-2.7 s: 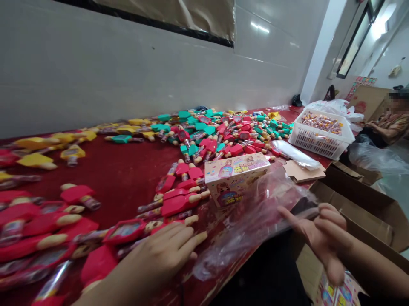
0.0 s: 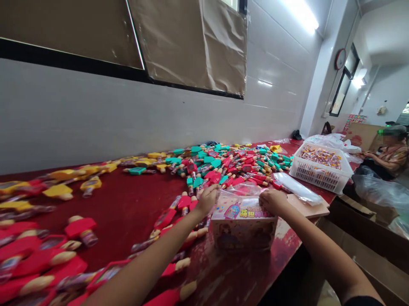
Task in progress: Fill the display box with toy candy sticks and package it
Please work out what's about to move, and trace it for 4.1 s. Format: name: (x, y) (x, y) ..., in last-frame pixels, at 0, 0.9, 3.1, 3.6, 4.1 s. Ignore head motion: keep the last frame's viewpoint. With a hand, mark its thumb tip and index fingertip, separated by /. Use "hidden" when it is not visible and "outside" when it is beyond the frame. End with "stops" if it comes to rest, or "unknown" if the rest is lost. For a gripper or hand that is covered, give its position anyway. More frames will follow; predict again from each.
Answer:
clear plastic bag: (242, 202) (245, 204) (250, 256) (254, 288) (274, 271)
closed pink printed display box: (243, 222) (243, 220) (245, 251) (251, 282) (268, 257)
left hand: (218, 191)/(219, 195) (211, 243)/(218, 242) unknown
right hand: (262, 201)/(260, 200) (275, 238)/(274, 245) (283, 261)/(272, 249) outside/(276, 303) (302, 242)/(312, 251)

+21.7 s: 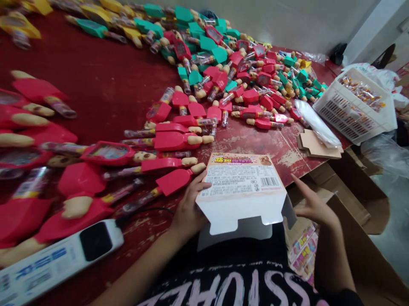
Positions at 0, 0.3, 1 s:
printed display box with open white flaps: (242, 192) (241, 187) (238, 183)
right hand: (293, 217)/(294, 178) (270, 200)/(271, 176) (276, 203)/(273, 171)

